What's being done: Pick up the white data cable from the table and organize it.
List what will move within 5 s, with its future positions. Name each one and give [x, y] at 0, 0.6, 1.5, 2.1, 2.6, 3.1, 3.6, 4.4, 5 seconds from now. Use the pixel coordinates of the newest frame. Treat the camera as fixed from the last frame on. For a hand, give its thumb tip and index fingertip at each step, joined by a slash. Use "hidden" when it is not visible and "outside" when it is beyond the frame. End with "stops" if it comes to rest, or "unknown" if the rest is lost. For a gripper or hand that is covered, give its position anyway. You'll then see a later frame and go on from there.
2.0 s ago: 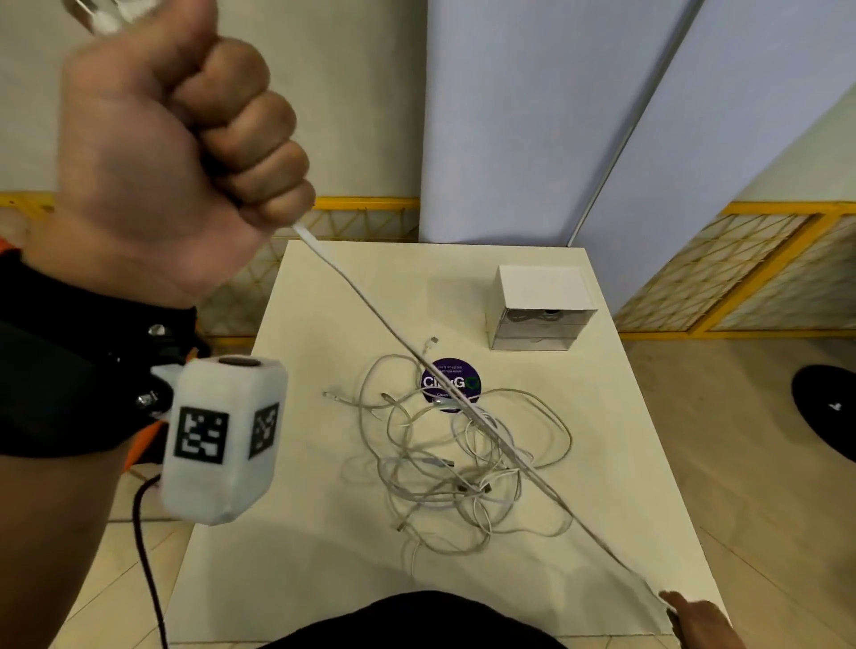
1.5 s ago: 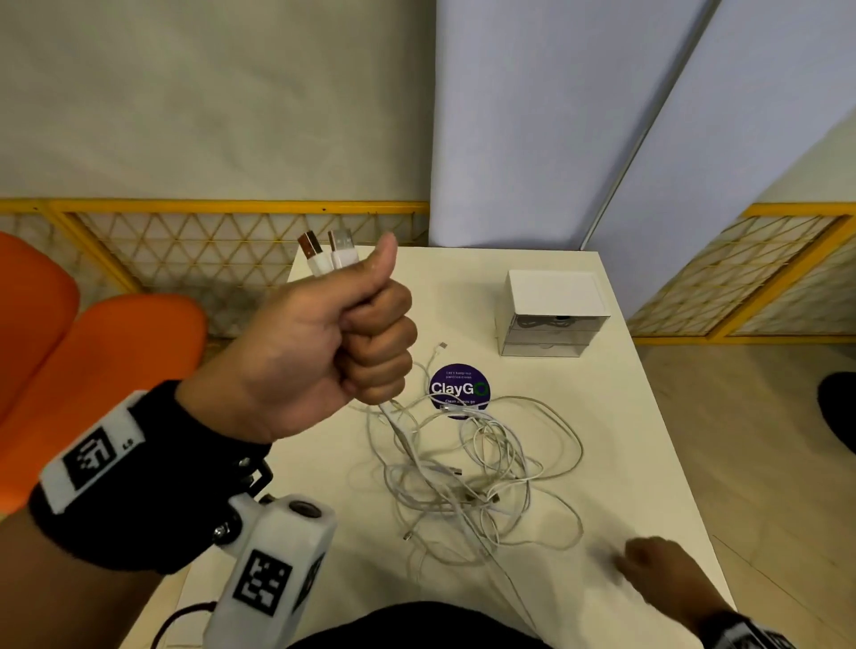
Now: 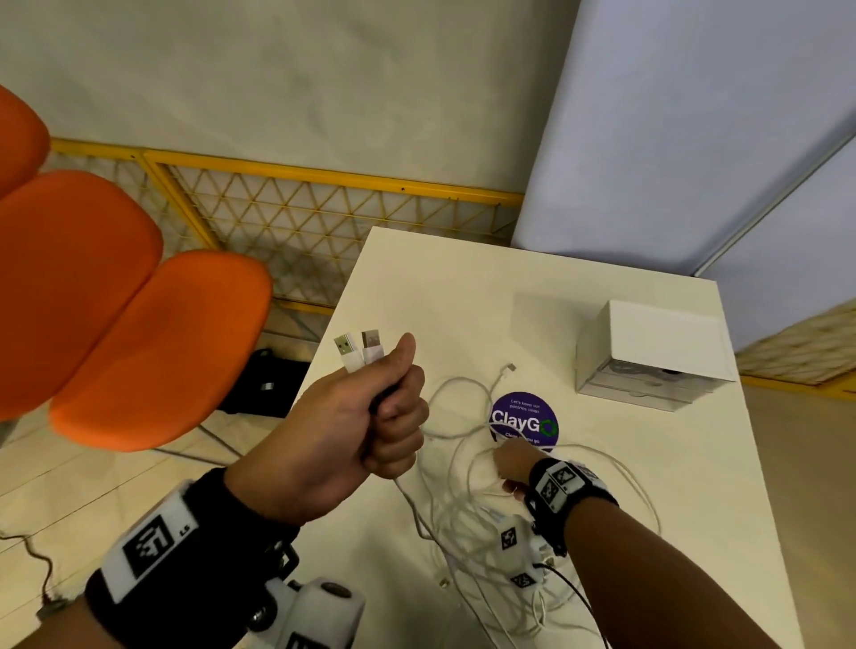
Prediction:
bunch of white USB cables: [415, 513] [401, 523] [370, 474] [448, 498] [499, 545] [480, 503] [425, 468] [433, 466] [425, 457]
tangled pile of white cables: [481, 535] [481, 535] [481, 535] [481, 535] [481, 535] [481, 535] [510, 556] [508, 572] [507, 572]
left hand: [416, 342]/[373, 407] [407, 360]/[365, 427] [376, 342]/[344, 410] [473, 375]/[449, 399] [553, 401]/[563, 446] [477, 297]/[465, 388] [553, 366]/[524, 428] [505, 290]/[495, 373] [466, 280]/[473, 368]
right hand: [502, 456]/[501, 464] [513, 422]/[526, 418] [487, 379]/[491, 391] [512, 418]/[508, 416] [529, 438]/[535, 460] [527, 491]/[529, 532] [562, 481]/[560, 504] [595, 459]/[600, 493] [587, 468]/[580, 484]

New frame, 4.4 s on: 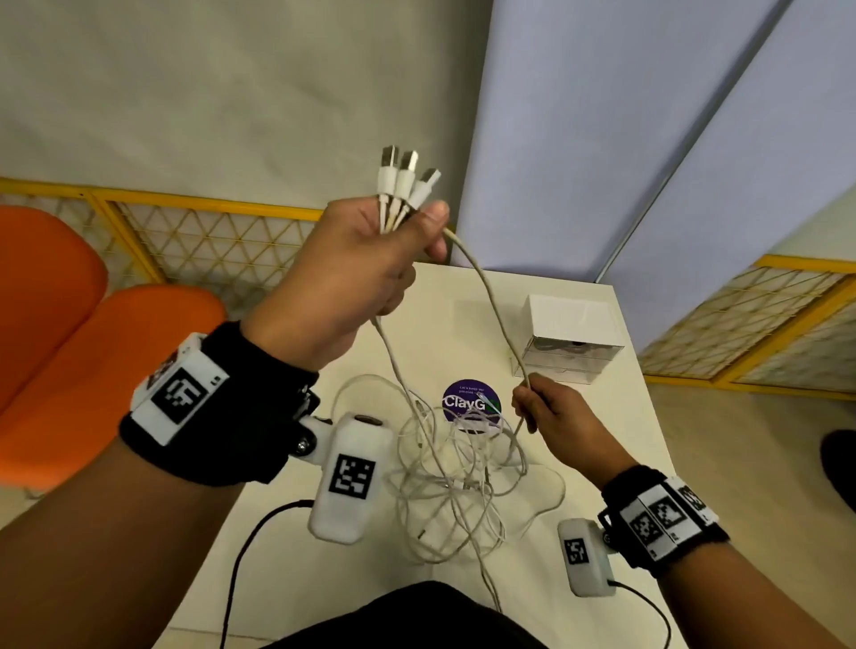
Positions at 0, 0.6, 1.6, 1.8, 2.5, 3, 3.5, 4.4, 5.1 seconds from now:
bunch of white USB cables: [399, 375] [392, 377] [387, 403] [407, 408] [503, 392] [450, 396] [461, 454] [351, 478] [370, 473]
left hand: [435, 207]/[434, 253] [414, 189]/[421, 238] [417, 243]/[379, 304] [393, 207]/[372, 296] [539, 267]/[569, 358] unknown
right hand: [519, 387]/[525, 413] [519, 408]/[515, 423] [645, 489]/[653, 520] [687, 620]/outside [454, 429]/[493, 479] outside outside [464, 551]/[461, 550] [454, 593]/[425, 580]

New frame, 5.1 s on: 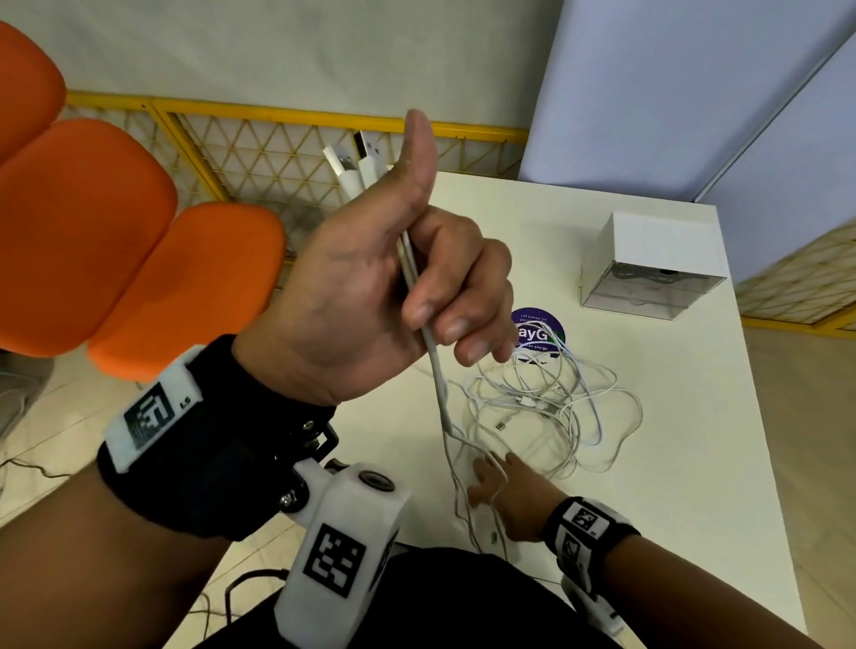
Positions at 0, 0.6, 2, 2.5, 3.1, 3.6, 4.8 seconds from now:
bunch of white USB cables: [441, 395] [455, 400] [495, 373] [456, 349] [424, 384] [432, 339] [414, 364]
tangled pile of white cables: [535, 408] [535, 408] [545, 428] [534, 421] [553, 436] [544, 421] [575, 429]
left hand: [424, 140]/[414, 328] [458, 176]/[493, 298] [520, 245]/[544, 312] [474, 153]/[452, 223] [537, 302]/[508, 337] [495, 155]/[413, 183] [521, 238]/[510, 283]
right hand: [504, 510]/[476, 495] [503, 428]/[508, 448] [553, 322]/[559, 334] [542, 364]/[561, 401] [526, 320]/[539, 355] [554, 348]/[558, 380] [764, 530]/[833, 559]

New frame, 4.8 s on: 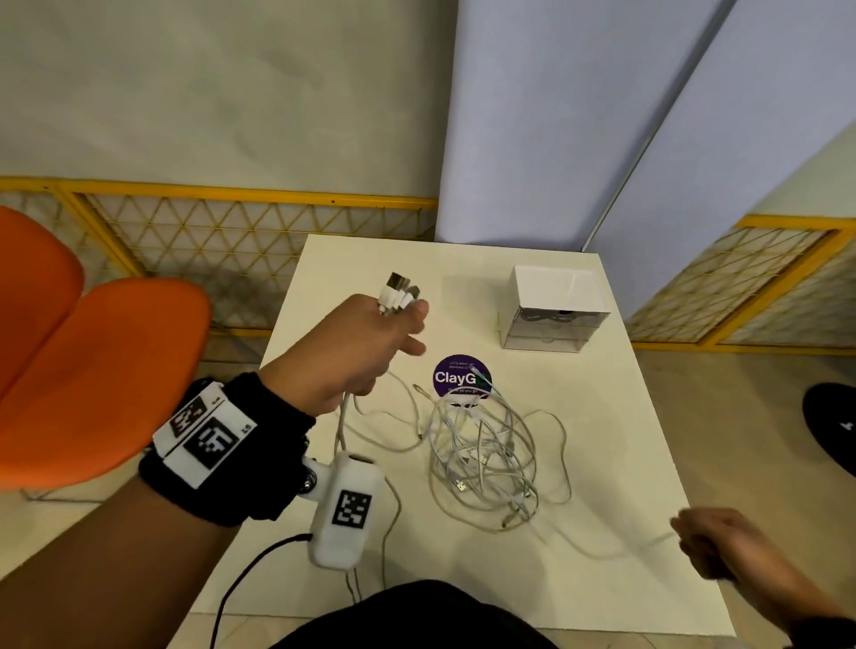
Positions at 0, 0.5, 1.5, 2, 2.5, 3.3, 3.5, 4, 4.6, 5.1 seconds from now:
bunch of white USB cables: [342, 422] [438, 412] [495, 399] [467, 379] [423, 401] [375, 405] [369, 403] [378, 406] [433, 397] [430, 350]
left hand: [422, 299]/[420, 337] [507, 269]/[452, 333] [410, 163]/[392, 261] [297, 79]/[311, 201] [364, 164]/[341, 252] [318, 226]/[300, 318] [313, 234]/[295, 324] [378, 260]/[357, 327] [459, 353]/[473, 327] [444, 241]/[431, 276]
right hand: [663, 527]/[717, 542] [593, 462]/[593, 477] [564, 540]/[611, 540] unknown

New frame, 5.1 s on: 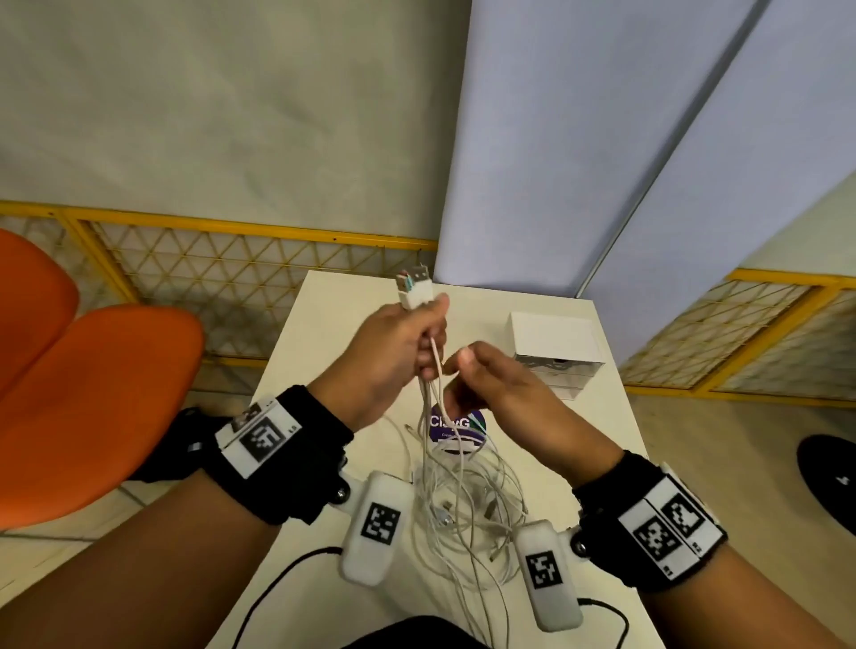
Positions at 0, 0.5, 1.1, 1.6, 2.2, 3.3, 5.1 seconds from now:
bunch of white USB cables: [428, 408] [385, 411] [390, 435] [399, 422] [401, 449] [375, 436] hidden
tangled pile of white cables: [475, 495] [468, 510] [463, 463] [458, 489] [461, 485] [454, 500] [481, 529]
left hand: [445, 299]/[432, 336] [376, 261]/[348, 303] [473, 327]/[452, 373] [403, 255]/[405, 309] [469, 363]/[476, 344] [424, 303]/[405, 348] unknown
right hand: [458, 353]/[448, 378] [478, 439]/[495, 474] [491, 343]/[503, 385] [477, 406]/[479, 436] [456, 379]/[452, 401] [478, 423]/[477, 451] unknown

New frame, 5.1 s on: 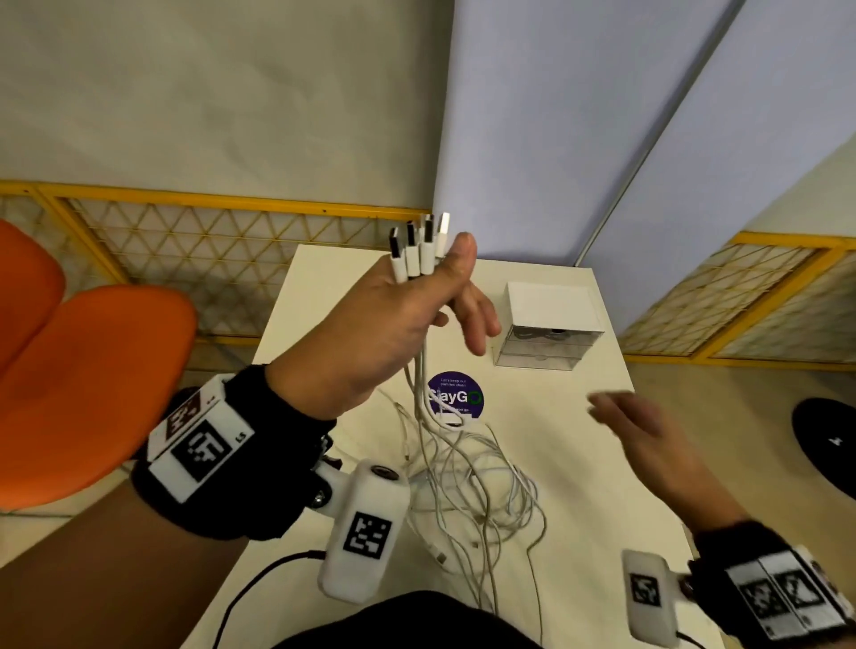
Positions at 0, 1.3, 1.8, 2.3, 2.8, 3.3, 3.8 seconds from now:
bunch of white USB cables: hidden [463, 429] [424, 435] [497, 570] [318, 519] [370, 488] [469, 477]

